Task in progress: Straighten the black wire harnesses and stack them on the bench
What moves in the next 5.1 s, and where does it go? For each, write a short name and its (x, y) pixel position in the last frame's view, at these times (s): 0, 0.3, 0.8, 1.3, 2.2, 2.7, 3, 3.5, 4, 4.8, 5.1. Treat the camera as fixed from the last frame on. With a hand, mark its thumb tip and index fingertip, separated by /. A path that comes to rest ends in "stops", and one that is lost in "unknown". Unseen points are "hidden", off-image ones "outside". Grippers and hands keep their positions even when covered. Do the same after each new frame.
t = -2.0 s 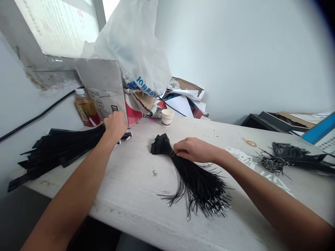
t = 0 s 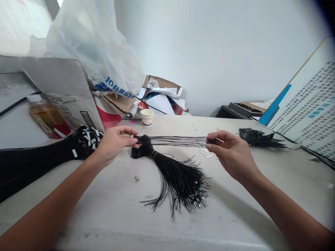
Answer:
flat black wire harness: (174, 141) (171, 139) (173, 141) (173, 141) (126, 132) (40, 153) (54, 156) (40, 171) (33, 182) (40, 187) (40, 187)
left hand: (140, 140)/(136, 134) (137, 137)/(134, 132) (139, 140)/(136, 135) (139, 141)/(137, 136) (94, 113)/(90, 106) (65, 114)/(64, 107) (93, 136)/(89, 135) (98, 153)/(96, 150) (94, 151)/(89, 149) (138, 159)/(148, 150) (154, 159)/(156, 154)
right hand: (204, 144)/(209, 139) (206, 144)/(208, 136) (209, 143)/(214, 139) (208, 143)/(215, 138) (194, 162)/(195, 165) (192, 164)/(188, 169) (191, 165)/(188, 170) (192, 166)/(188, 172) (192, 166)/(187, 173) (175, 156)/(171, 158) (158, 151)/(156, 155)

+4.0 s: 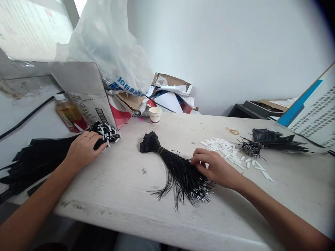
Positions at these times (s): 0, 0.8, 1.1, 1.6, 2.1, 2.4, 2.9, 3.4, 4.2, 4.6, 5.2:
rubber-banded bundle of black wires: (177, 167) (177, 167) (180, 168) (179, 172) (179, 173) (177, 171) (189, 141) stops
flat black wire harness: (62, 166) (67, 170) (67, 170) (67, 170) (67, 170) (67, 170) (59, 176) (105, 143) (150, 160) (150, 161) (140, 162)
left hand: (108, 144)/(104, 142) (146, 152)/(155, 146) (161, 154)/(163, 149) (161, 155)/(164, 136) (159, 149)/(165, 138) (156, 146)/(162, 135) (102, 147)/(98, 144) (107, 139)/(109, 144) (146, 189)/(153, 195) (141, 185)/(152, 206) (140, 196)/(142, 209)
right hand: (198, 162)/(193, 169) (181, 152)/(177, 154) (165, 147)/(162, 151) (171, 150)/(169, 151) (170, 148)/(167, 146) (165, 155)/(161, 145) (182, 129)/(181, 123) (140, 140)/(137, 128) (165, 122)/(168, 123) (164, 129)/(167, 130) (150, 130)/(151, 132)

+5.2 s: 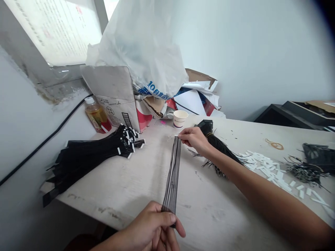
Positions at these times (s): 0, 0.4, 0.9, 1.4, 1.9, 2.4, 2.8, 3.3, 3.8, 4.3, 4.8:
flat black wire harness: (172, 174) (168, 182) (168, 184) stops
flat black wire harness: hidden hidden hidden (88, 162) (100, 155) (105, 151) (117, 153) (156, 166) (158, 166) (160, 163) (170, 169)
left hand: (174, 212)/(178, 226) (167, 232)/outside (106, 170)/(110, 170) (70, 177)/(64, 174) (83, 176)/(78, 178) (94, 160)/(87, 164) (102, 166)/(97, 168) (138, 183)/(135, 178) (136, 180)/(132, 174) (134, 179)/(132, 171) (141, 187)/(140, 177)
right hand: (178, 136)/(179, 139) (173, 144)/(174, 144) (126, 140)/(124, 138) (112, 150)/(115, 150) (124, 137)/(126, 138) (126, 148)/(121, 139) (132, 142)/(126, 126) (185, 151)/(187, 149) (190, 150)/(194, 149) (194, 146)/(194, 148) (196, 146)/(197, 146)

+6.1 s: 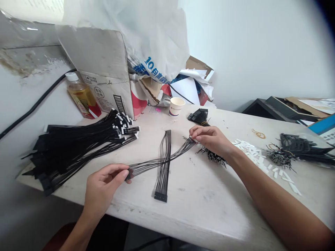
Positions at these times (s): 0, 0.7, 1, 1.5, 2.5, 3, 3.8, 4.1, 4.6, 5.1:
flat black wire harness: (161, 161) (165, 162) (164, 166) (163, 171) stops
flat black wire harness: hidden hidden hidden hidden (101, 152) (122, 154) (164, 160) (165, 159) (166, 159) (168, 183)
flat black wire harness: (94, 156) (94, 156) (94, 156) (91, 158) (109, 158) stops
left hand: (127, 170)/(127, 169) (151, 188)/(147, 186) (163, 202)/(160, 200) (129, 172)/(133, 175) (83, 173)/(85, 169) (108, 179)/(110, 174) (162, 198)/(160, 196) (163, 198)/(162, 192) (162, 199)/(159, 189) (100, 167)/(104, 163)
right hand: (194, 140)/(193, 140) (181, 124)/(183, 122) (170, 129)/(170, 129) (136, 138)/(132, 137) (127, 130)/(125, 133) (156, 116)/(157, 110) (172, 117)/(174, 117) (173, 115)/(176, 117) (174, 117)/(176, 117) (157, 135)/(153, 134)

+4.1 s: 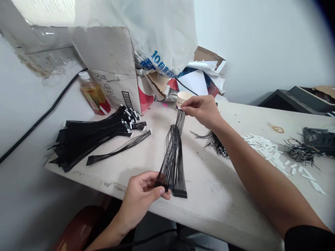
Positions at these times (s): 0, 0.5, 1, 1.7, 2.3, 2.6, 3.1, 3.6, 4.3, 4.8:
flat black wire harness: (172, 150) (172, 151) (176, 172) stops
flat black wire harness: (120, 149) (120, 149) (120, 149) (130, 148) (143, 142) (147, 142) (161, 148) (174, 158) (172, 165) (172, 165)
flat black wire harness: hidden hidden hidden hidden hidden hidden hidden hidden (95, 138) (70, 149)
left hand: (169, 186)/(168, 182) (169, 187)/(166, 179) (112, 157)/(115, 154) (110, 162)/(109, 160) (121, 160)/(119, 165) (128, 164)/(125, 170) (148, 179)/(138, 183) (160, 190)/(158, 200) (72, 154)/(71, 158) (60, 153)/(57, 143)
right hand: (180, 109)/(182, 110) (181, 110)/(182, 111) (163, 129)/(160, 128) (158, 127)/(161, 125) (180, 112)/(183, 112) (179, 112)/(178, 107) (183, 108)/(183, 104) (187, 120)/(183, 123) (127, 118)/(123, 117) (129, 99)/(133, 100)

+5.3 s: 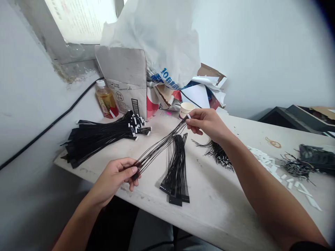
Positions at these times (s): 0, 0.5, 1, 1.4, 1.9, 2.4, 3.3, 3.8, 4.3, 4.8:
flat black wire harness: (159, 147) (165, 153) (172, 157) (169, 169) stops
tangled pair of black wire harnesses: hidden hidden hidden hidden hidden (110, 127) (114, 113) (136, 109) (163, 101) (145, 141)
left hand: (143, 168)/(142, 169) (156, 176)/(149, 179) (163, 180)/(155, 192) (153, 178)/(153, 186) (125, 152)/(126, 156) (120, 151)/(122, 154) (110, 148)/(107, 137) (110, 149)/(109, 142) (110, 148)/(109, 142) (122, 149)/(120, 141)
right hand: (182, 122)/(188, 123) (185, 124)/(184, 121) (184, 125)/(184, 124) (182, 126)/(179, 127) (135, 124)/(133, 121) (133, 124)/(131, 120) (139, 102)/(135, 103) (163, 97)/(163, 97) (182, 92)/(187, 93) (153, 115)/(157, 115)

